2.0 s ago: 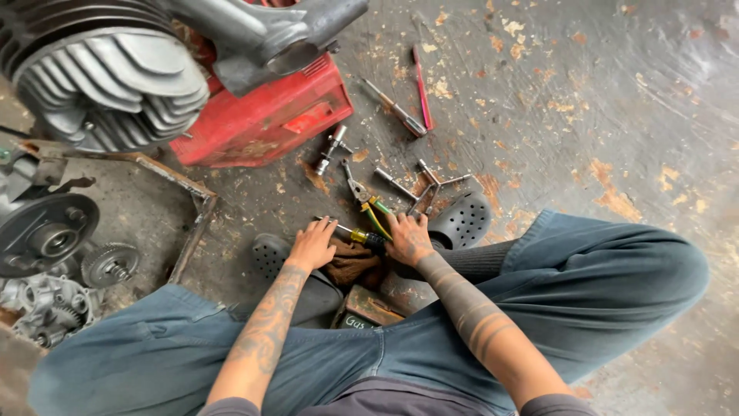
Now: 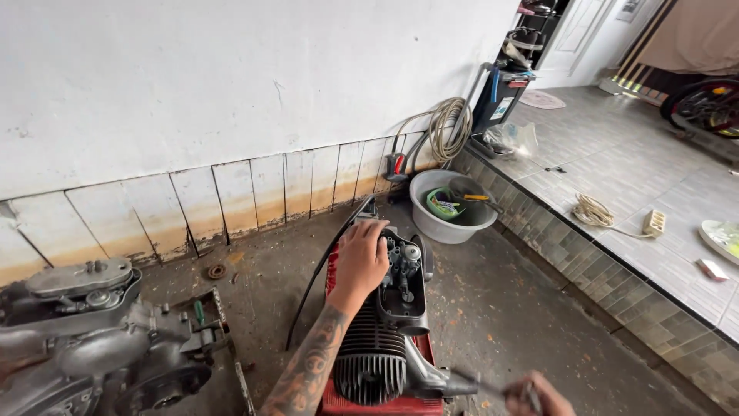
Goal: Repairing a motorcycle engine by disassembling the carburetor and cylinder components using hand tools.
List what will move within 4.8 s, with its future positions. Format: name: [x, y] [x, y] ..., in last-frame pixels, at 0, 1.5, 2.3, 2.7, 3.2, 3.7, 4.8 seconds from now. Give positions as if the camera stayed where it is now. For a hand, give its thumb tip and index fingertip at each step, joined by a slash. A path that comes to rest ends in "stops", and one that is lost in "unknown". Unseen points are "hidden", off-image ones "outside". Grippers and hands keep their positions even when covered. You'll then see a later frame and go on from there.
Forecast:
black T-handle socket wrench: [497, 391] [397, 226] [409, 221] [402, 231] [410, 230] [410, 238] hidden
left hand: [385, 240]/[390, 222] [376, 239]/[388, 230] [388, 245]/[399, 237] [403, 249]/[396, 244] [407, 250]/[398, 247] [405, 251]/[398, 247] [409, 258]/[399, 250]
right hand: [507, 387]/[506, 375] [403, 225]/[407, 220] [402, 231]/[416, 206] [408, 233]/[407, 219] [418, 226]/[411, 212] [415, 233]/[418, 226] [415, 222]/[421, 231]

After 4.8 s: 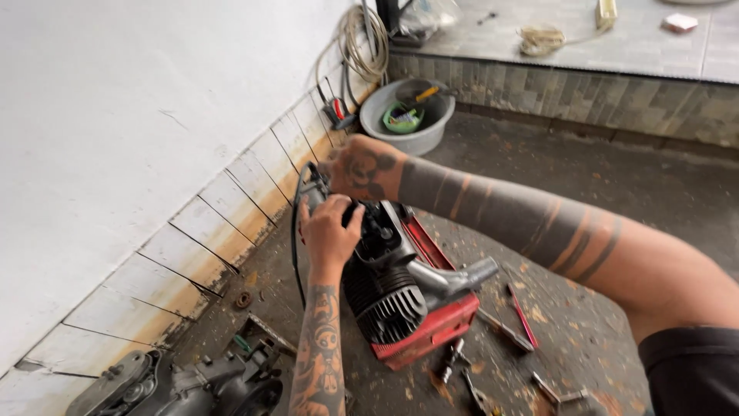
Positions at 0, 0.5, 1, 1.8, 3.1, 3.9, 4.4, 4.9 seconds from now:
right hand: [340, 172]/[350, 177] [327, 171]/[335, 175] [326, 177]/[341, 166] [360, 184]/[334, 178] [335, 174]/[310, 164] [347, 196]/[347, 176] [333, 204]/[337, 185] [332, 201]/[337, 188]

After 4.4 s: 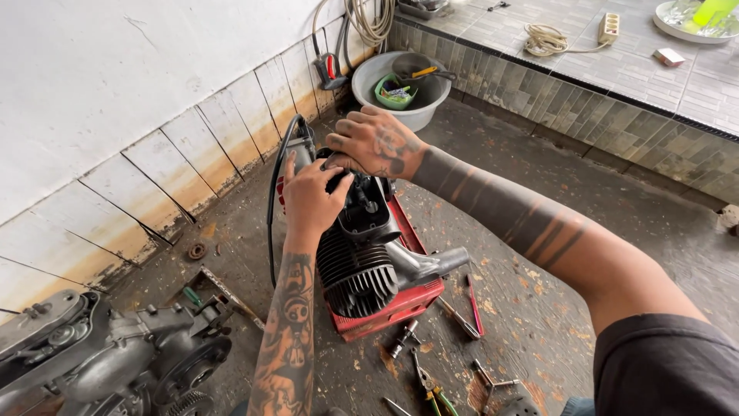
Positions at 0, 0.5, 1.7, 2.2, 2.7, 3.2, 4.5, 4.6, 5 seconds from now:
black T-handle socket wrench: hidden hidden hidden [322, 146] [498, 131] [545, 319] hidden hidden [429, 367]
left hand: [350, 174]/[339, 172] [350, 176]/[340, 172] [346, 176]/[346, 165] [339, 176]/[337, 167] [339, 186]/[343, 181] [340, 190]/[337, 156] [324, 319]/[311, 284] [342, 322]/[315, 285] [342, 327]/[312, 292]
right hand: [328, 164]/[335, 143] [328, 160]/[334, 147] [326, 153]/[346, 148] [329, 152]/[343, 146] [518, 119]/[517, 127] [559, 314]/[553, 313] unknown

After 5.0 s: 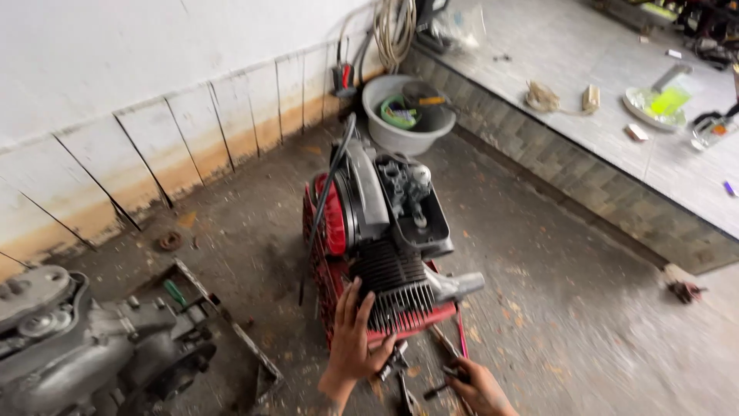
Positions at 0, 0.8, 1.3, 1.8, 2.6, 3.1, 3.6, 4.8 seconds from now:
black T-handle socket wrench: [446, 384] [464, 393] outside [477, 404] [451, 405] stops
left hand: [396, 331]/[373, 292] [402, 336]/[369, 303] [389, 360]/[373, 327] [389, 370]/[397, 329] [383, 372]/[385, 329] [378, 335]/[367, 321] [364, 333]/[360, 316] [376, 322]/[368, 323]
right hand: [449, 382]/[449, 371] [461, 401]/[462, 390] outside/[488, 415] outside/[485, 412] outside outside outside outside

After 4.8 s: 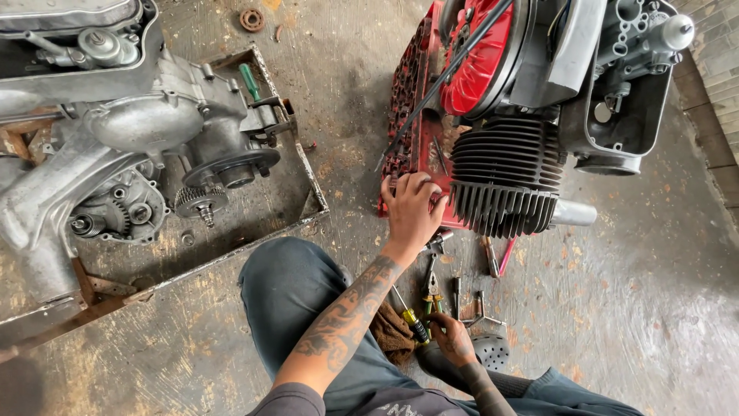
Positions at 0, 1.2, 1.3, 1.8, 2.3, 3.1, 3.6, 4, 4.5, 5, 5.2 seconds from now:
left hand: [448, 196]/[437, 193] [423, 169]/[425, 157] [425, 172]/[426, 161] [433, 180]/[434, 179] [448, 190]/[453, 183] [421, 169]/[424, 161] [418, 174]/[425, 156] [418, 179]/[426, 159] [415, 185]/[423, 173] [423, 201]/[433, 155] [428, 197]/[425, 160]
right hand: [433, 325]/[425, 318] [452, 246]/[449, 241] [458, 262]/[457, 256] [477, 288]/[475, 281] [485, 293]/[483, 286] [487, 298]/[484, 288] [480, 302]/[478, 291] [481, 306]/[479, 295] [481, 311]/[478, 302] [503, 331]/[500, 324] [503, 342]/[499, 334]

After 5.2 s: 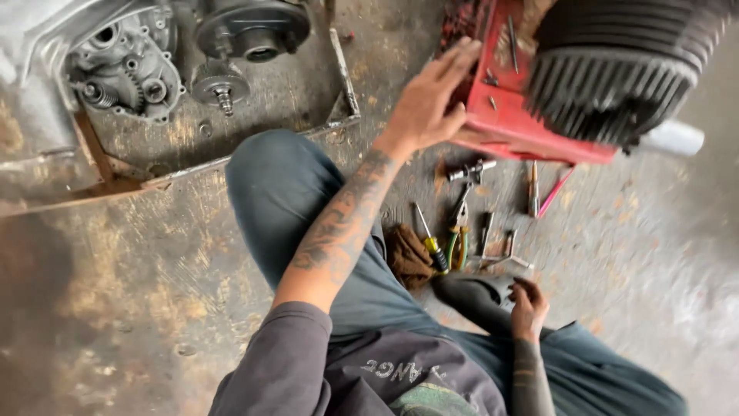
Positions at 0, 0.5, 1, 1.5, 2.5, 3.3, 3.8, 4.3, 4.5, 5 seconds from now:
black T-handle socket wrench: [485, 239] [485, 239] [485, 239] [486, 226] outside outside outside outside outside outside
left hand: [469, 101]/[475, 46] [424, 132]/[437, 90] [414, 158]/[429, 125] [398, 162]/[404, 133] outside unknown
right hand: [518, 287]/[516, 279] [483, 281]/[480, 277] [472, 253]/[487, 245] [478, 238]/[479, 241] outside unknown

